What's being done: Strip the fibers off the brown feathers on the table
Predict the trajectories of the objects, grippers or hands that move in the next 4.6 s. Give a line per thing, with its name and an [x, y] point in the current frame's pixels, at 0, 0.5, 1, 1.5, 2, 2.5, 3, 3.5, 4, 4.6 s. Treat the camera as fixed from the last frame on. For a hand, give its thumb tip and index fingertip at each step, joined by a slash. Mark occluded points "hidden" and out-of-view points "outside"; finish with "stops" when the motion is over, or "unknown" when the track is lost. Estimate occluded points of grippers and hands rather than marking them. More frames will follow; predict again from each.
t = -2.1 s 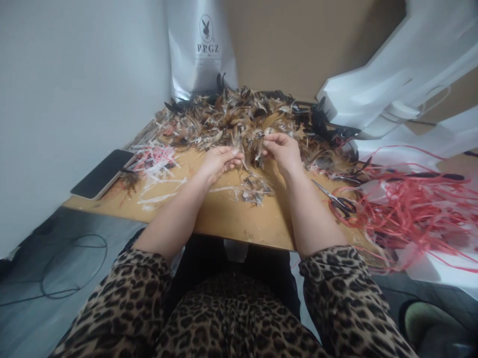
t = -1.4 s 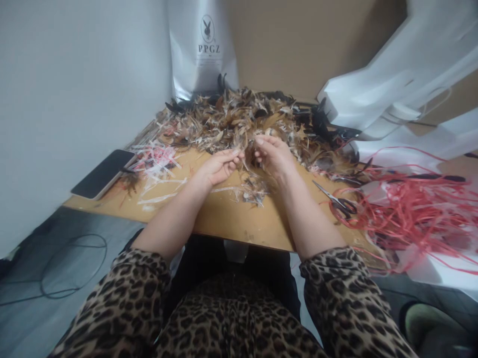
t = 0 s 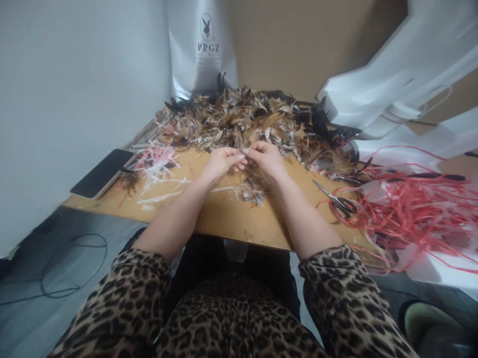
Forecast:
bunch of brown feathers: [241, 144] [234, 137] [235, 139] [241, 146] [240, 143] [240, 144] [241, 144] [235, 136] [237, 142] [242, 144]
brown feather: hidden hidden [253, 158] [254, 143] [248, 142] [251, 139] hidden hidden hidden hidden
brown feather: hidden hidden hidden hidden hidden hidden hidden [243, 165] [251, 147] hidden
left hand: [246, 156]/[244, 159] [233, 145]/[232, 148] [235, 146]/[234, 149] [244, 156]/[244, 157] [242, 154]/[242, 154] [242, 153]/[242, 155] [244, 154]/[242, 158] [237, 148]/[236, 152] [239, 152]/[238, 153] [244, 155]/[242, 158]
right hand: [242, 148]/[249, 153] [248, 170]/[249, 171] [255, 158]/[257, 160] [257, 135]/[260, 143] [249, 138]/[252, 148] [245, 145]/[249, 151] [243, 147]/[246, 152] [246, 170]/[246, 172] [247, 150]/[251, 154] [243, 150]/[246, 153]

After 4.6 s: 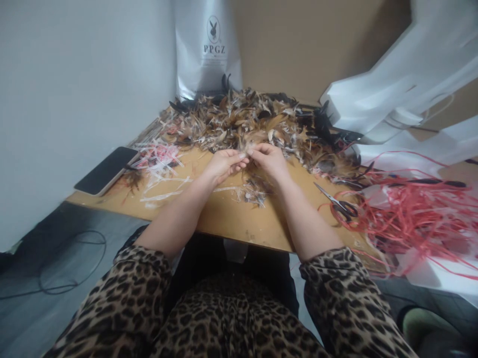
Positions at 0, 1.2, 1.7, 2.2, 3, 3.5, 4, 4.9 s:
bunch of brown feathers: [246, 145] [246, 145] [239, 137] [239, 138] [245, 144] [244, 144] [238, 148] [229, 137]
left hand: [248, 156]/[245, 159] [246, 157]/[246, 160] [240, 149]/[240, 153] [241, 151]/[241, 153] [246, 156]/[246, 157] [247, 155]/[245, 159] [247, 157]/[246, 161] [232, 144]/[231, 149]
right hand: [247, 151]/[250, 154] [246, 150]/[248, 153] [262, 174]/[260, 175] [261, 166]/[261, 168] [248, 149]/[247, 150] [247, 150]/[247, 153] [241, 152]/[238, 152] [250, 158]/[250, 159]

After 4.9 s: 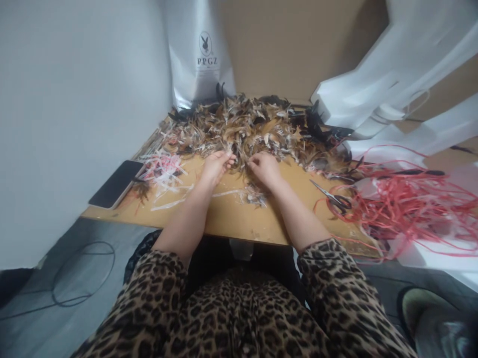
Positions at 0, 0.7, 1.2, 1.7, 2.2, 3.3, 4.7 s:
bunch of brown feathers: [229, 145] [243, 149] [241, 148] [246, 150] [249, 152] [239, 145] [242, 147]
brown feather: [246, 165] [257, 161] [250, 157] [255, 152] hidden hidden hidden
brown feather: hidden hidden hidden hidden hidden [245, 169] [254, 150]
left hand: [232, 152]/[231, 156] [243, 159]/[239, 161] [242, 158]/[243, 157] [248, 161]/[247, 163] [250, 163]/[249, 165] [239, 154]/[238, 157] [244, 157]/[241, 158]
right hand: [250, 163]/[250, 164] [263, 167]/[264, 168] [250, 158]/[252, 158] [254, 154]/[256, 158] [252, 155]/[255, 160] [247, 170]/[248, 171] [263, 156]/[261, 156]

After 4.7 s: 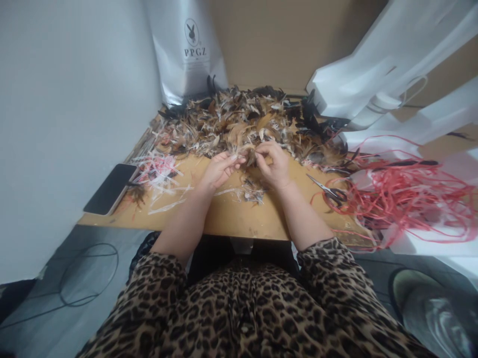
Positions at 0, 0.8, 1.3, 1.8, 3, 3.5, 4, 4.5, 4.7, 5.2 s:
right hand: [258, 155]/[256, 156] [263, 150]/[261, 147] [249, 153]/[249, 155] [246, 156]/[249, 158] [245, 157]/[248, 158] [240, 162]/[244, 165] [246, 164]/[250, 167] [247, 159]/[249, 161] [248, 158]/[250, 160] [245, 157]/[247, 156]

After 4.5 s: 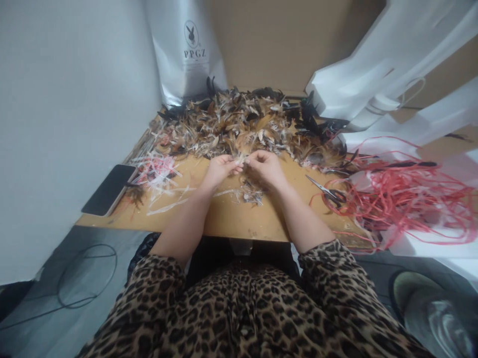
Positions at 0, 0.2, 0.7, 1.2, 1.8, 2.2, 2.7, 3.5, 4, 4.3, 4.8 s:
bunch of brown feathers: [241, 150] [243, 150] [239, 147] [243, 150] [242, 148] [229, 143] [227, 142] [240, 151] stops
left hand: [241, 162]/[240, 163] [243, 163]/[242, 164] [240, 160]/[239, 162] [244, 164]/[244, 165] [241, 161]/[240, 164] [232, 153]/[231, 157] [230, 154]/[230, 157] [241, 162]/[242, 165] stops

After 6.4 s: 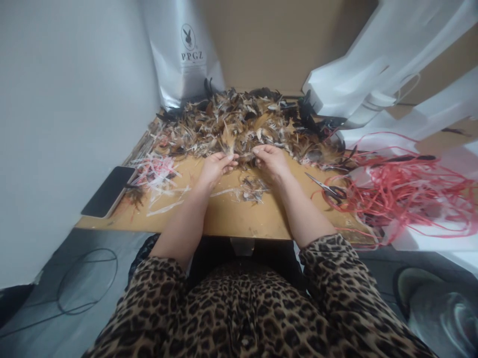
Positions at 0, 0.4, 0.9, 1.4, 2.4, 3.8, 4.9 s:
bunch of brown feathers: [229, 142] [229, 142] [237, 146] [236, 147] [238, 149] [242, 149] [234, 147]
left hand: [234, 156]/[234, 159] [235, 155]/[235, 154] [241, 159]/[241, 158] [240, 159]/[238, 161] [242, 160]/[241, 162] [246, 163]/[245, 165] [237, 158]/[238, 161]
right hand: [253, 149]/[253, 151] [261, 141]/[253, 146] [257, 143]/[251, 145] [258, 145]/[256, 145] [246, 157]/[251, 160] [240, 158]/[248, 163] [260, 162]/[256, 164]

